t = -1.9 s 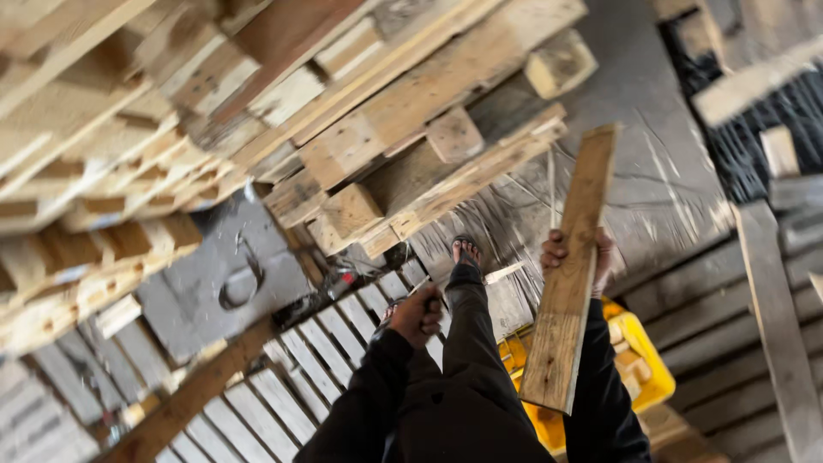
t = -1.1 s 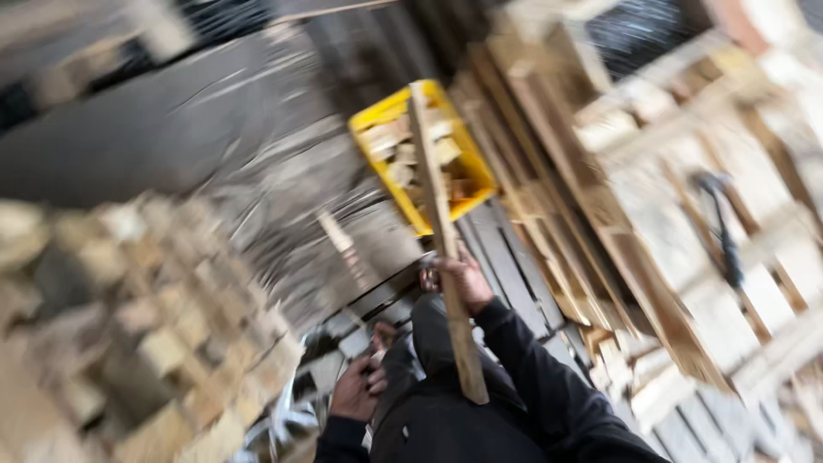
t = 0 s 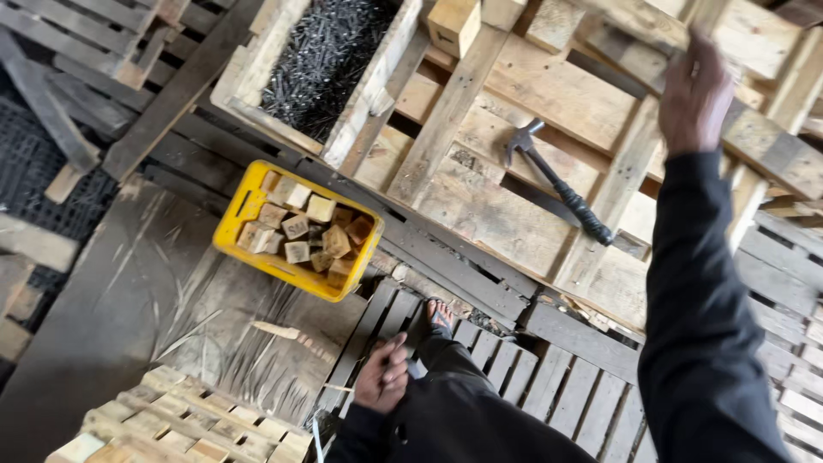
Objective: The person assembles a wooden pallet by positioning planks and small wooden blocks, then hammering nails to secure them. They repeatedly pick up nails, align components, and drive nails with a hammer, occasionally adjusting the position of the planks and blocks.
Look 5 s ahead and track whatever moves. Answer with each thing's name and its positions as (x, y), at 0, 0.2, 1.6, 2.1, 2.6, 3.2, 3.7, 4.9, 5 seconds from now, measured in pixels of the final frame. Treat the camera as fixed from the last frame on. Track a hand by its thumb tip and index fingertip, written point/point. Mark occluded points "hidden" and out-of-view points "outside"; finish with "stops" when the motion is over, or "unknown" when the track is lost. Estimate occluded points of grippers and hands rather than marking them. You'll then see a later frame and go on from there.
weathered wooden plank: (637, 19) (682, 27) (682, 27) (682, 27) hidden hidden hidden hidden hidden
darker brown wooden block: (553, 23) (553, 23) (542, 123) (549, 249) (552, 244) (553, 252) (552, 260) stops
pale wooden block: (503, 12) (503, 12) (503, 12) outside (530, 51) (512, 243) stops
yellowish wooden block: (453, 23) (453, 23) (453, 23) (453, 23) (453, 23) (453, 23) (453, 23) (467, 225) (474, 225)
left hand: (390, 345)/(401, 340) (405, 302)/(412, 308) (458, 144)/(448, 146) (480, 44)/outside (485, 107)/(493, 43) (483, 269)/(492, 220) (483, 273)/(491, 212) (446, 257)/(458, 201) (450, 256)/(463, 199)
right hand: (683, 66)/(683, 48) (526, 226)/(522, 218) (591, 135)/(571, 137) (537, 293)/(556, 249) (540, 285)/(558, 246) (537, 285)/(550, 239) (532, 294)/(548, 250) (531, 291)/(548, 244) (532, 290)/(548, 243)

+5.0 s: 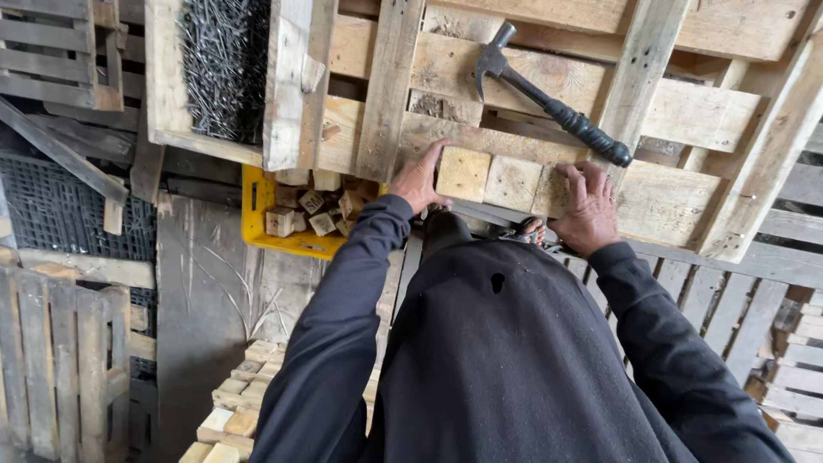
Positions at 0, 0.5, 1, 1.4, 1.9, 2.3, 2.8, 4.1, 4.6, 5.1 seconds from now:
weathered wooden plank: hidden hidden hidden hidden hidden hidden hidden (721, 70) (612, 197) (564, 215)
darker brown wooden block: (556, 192) (556, 188) (553, 192) (549, 192) (550, 200) (673, 227) (686, 228) (703, 227) stops
pale wooden block: (512, 183) (512, 183) (512, 183) (512, 183) (512, 183) (512, 187) (575, 202) hidden (588, 226) hidden
yellowish wooden block: (463, 174) (462, 171) (410, 168) (419, 172) (412, 169) (421, 175) (421, 175) (421, 175) (421, 175) hidden
left hand: (452, 207)/(449, 137) (474, 220)/(463, 164) (397, 178)/(407, 134) (394, 181)/(400, 138) (435, 220)/(420, 133) (494, 218)/(488, 156) (567, 236)/(547, 156) (608, 153)/(604, 141) (465, 157)/(503, 163) (455, 181)/(462, 178)
right hand: (552, 222)/(560, 166) (552, 219)/(560, 161) (548, 224)/(559, 168) (546, 226)/(554, 167) (558, 232)/(566, 178) (681, 255)/(696, 201) (666, 248)/(720, 189) (785, 130)/(798, 100) (645, 220)/(668, 194) (593, 191)/(611, 201)

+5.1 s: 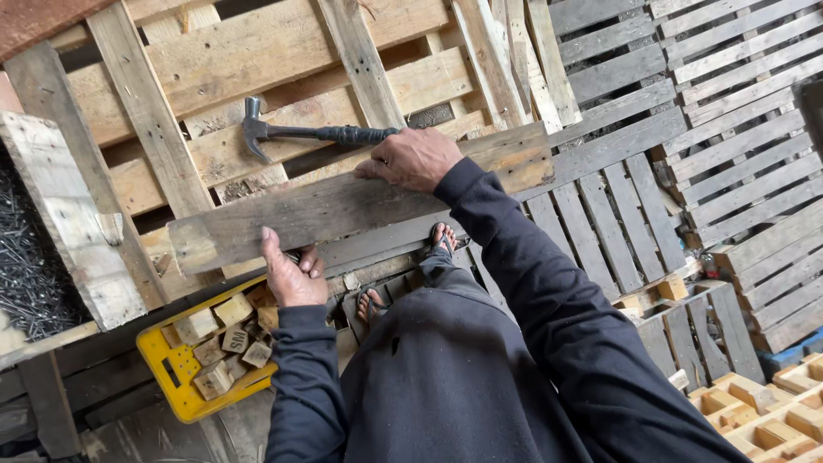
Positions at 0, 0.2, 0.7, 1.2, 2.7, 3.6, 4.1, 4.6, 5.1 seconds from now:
weathered wooden plank: (360, 202) (263, 196) (360, 204) (369, 204) (376, 205) (367, 199) stops
claw hammer: (321, 134) (321, 134) (321, 134) (321, 134) (321, 134) (321, 134) (310, 134) (397, 121) (551, 266)
handful of nails: hidden hidden hidden hidden hidden (344, 172) (274, 193) (297, 186) (446, 186)
left hand: (258, 230)/(280, 225) (210, 199)/(234, 194) (427, 150)/(418, 158) (430, 173)/(405, 145) (482, 201)/(468, 143) (328, 158)/(345, 148) (269, 178)/(274, 167) (295, 168)/(298, 166) (443, 171)/(450, 178)
right hand: (358, 172)/(388, 171) (353, 185)/(365, 175) (492, 170)/(491, 166) (492, 178)/(504, 160) (459, 208)/(490, 173) (404, 135)/(399, 121) (338, 149)/(344, 135) (395, 172)/(398, 162) (517, 290)/(521, 286)

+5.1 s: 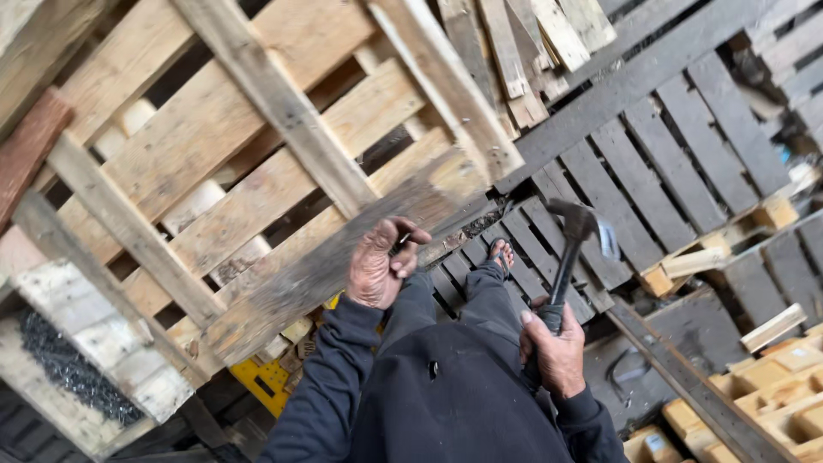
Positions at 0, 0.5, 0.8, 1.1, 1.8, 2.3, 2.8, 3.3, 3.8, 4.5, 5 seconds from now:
claw hammer: (562, 280) (529, 281) (489, 274) (498, 257) (511, 216) (574, 217) (740, 309) outside (592, 177) (511, 223) (502, 228)
handful of nails: (400, 242) (416, 193) (415, 191) (431, 180) hidden hidden (401, 152) (404, 154) hidden hidden (417, 182)
left hand: (391, 226)/(405, 228) (433, 184)/(424, 182) (433, 181)/(427, 174) (448, 173)/(445, 163) (471, 162)/(472, 151) (419, 154)/(416, 151) (405, 146)/(409, 147) (412, 137)/(402, 134) (404, 134)/(395, 131) (393, 124)/(396, 121) (401, 168)/(408, 157)
right hand: (525, 314)/(532, 304) (520, 321)/(526, 309) (493, 312)/(497, 299) (497, 299)/(502, 289) (506, 269)/(515, 265) (550, 261)/(544, 256) (718, 356)/(650, 289) (803, 299)/(700, 230) (554, 236)/(556, 233) (508, 250)/(512, 259) (498, 253)/(506, 267)

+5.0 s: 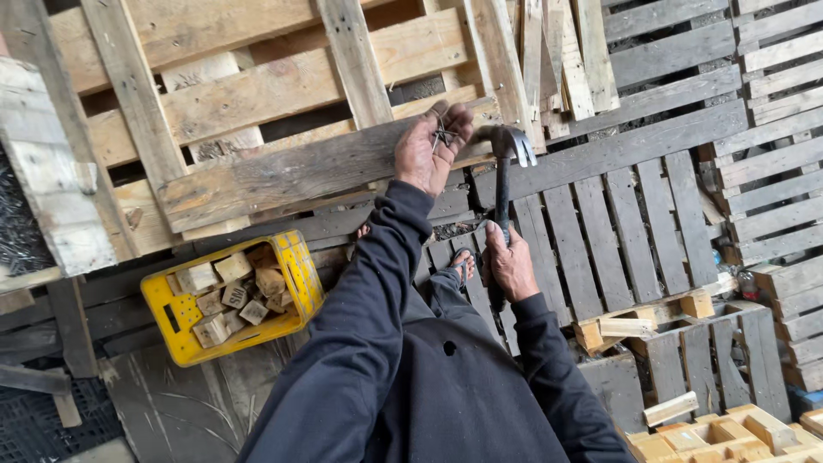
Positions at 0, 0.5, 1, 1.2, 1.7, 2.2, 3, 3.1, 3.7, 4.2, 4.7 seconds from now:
claw hammer: (502, 203) (495, 204) (503, 216) (501, 221) (497, 218) (526, 195) (778, 291) (516, 199) (515, 200) (490, 219) (373, 275)
handful of nails: (444, 131) (423, 148) hidden hidden hidden hidden (390, 91) (390, 90) hidden hidden hidden
left hand: (435, 113)/(445, 105) (431, 126)/(427, 144) (462, 148)/(455, 146) (482, 146)/(472, 143) (486, 162)/(478, 154) (423, 118)/(422, 105) (416, 113)/(415, 97) (415, 106)/(416, 93) (418, 100)/(417, 90) (331, 176)/(340, 176) (217, 221)/(148, 180)
right hand: (490, 226)/(490, 244) (483, 221)/(481, 243) (486, 240)/(485, 252) (486, 244)/(484, 257) (488, 256)/(489, 269) (522, 233)/(527, 248) (711, 244)/(672, 226) (527, 221)/(526, 237) (514, 236)/(515, 252) (499, 256)/(505, 265) (408, 299)/(423, 284)

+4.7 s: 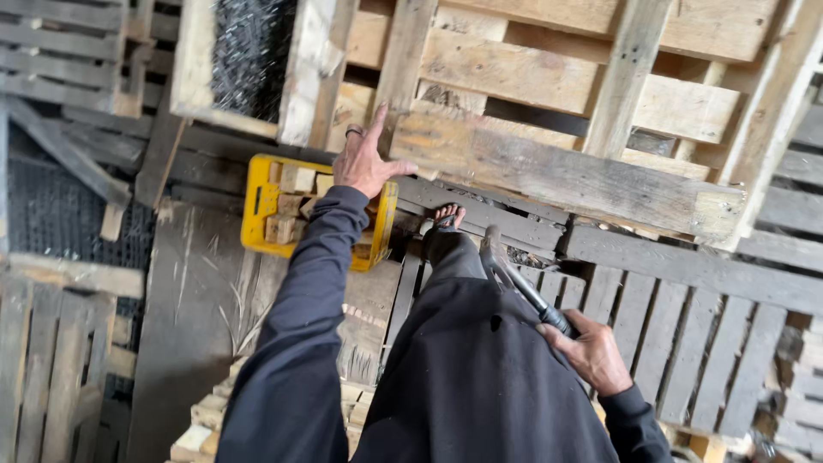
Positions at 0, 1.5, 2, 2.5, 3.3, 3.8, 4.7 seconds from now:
weathered wooden plank: (566, 174) (572, 192) (573, 194) (574, 193) (561, 187) stops
claw hammer: (530, 293) (646, 146) (646, 146) (646, 146) (644, 130) (642, 122) (597, 283)
handful of nails: hidden hidden hidden hidden hidden (508, 185) (569, 171)
left hand: (414, 170)/(379, 105) (528, 226)/(558, 161) (524, 228)/(562, 166) (523, 225)/(563, 165) (547, 218)/(568, 148) (505, 174)/(519, 169) (575, 178)/(574, 164)
right hand: (543, 329)/(553, 321) (532, 217)/(571, 178) (541, 209)/(568, 176) (531, 207)/(556, 175) (536, 231)/(567, 198) (645, 176)/(679, 155) (557, 319)/(555, 323)

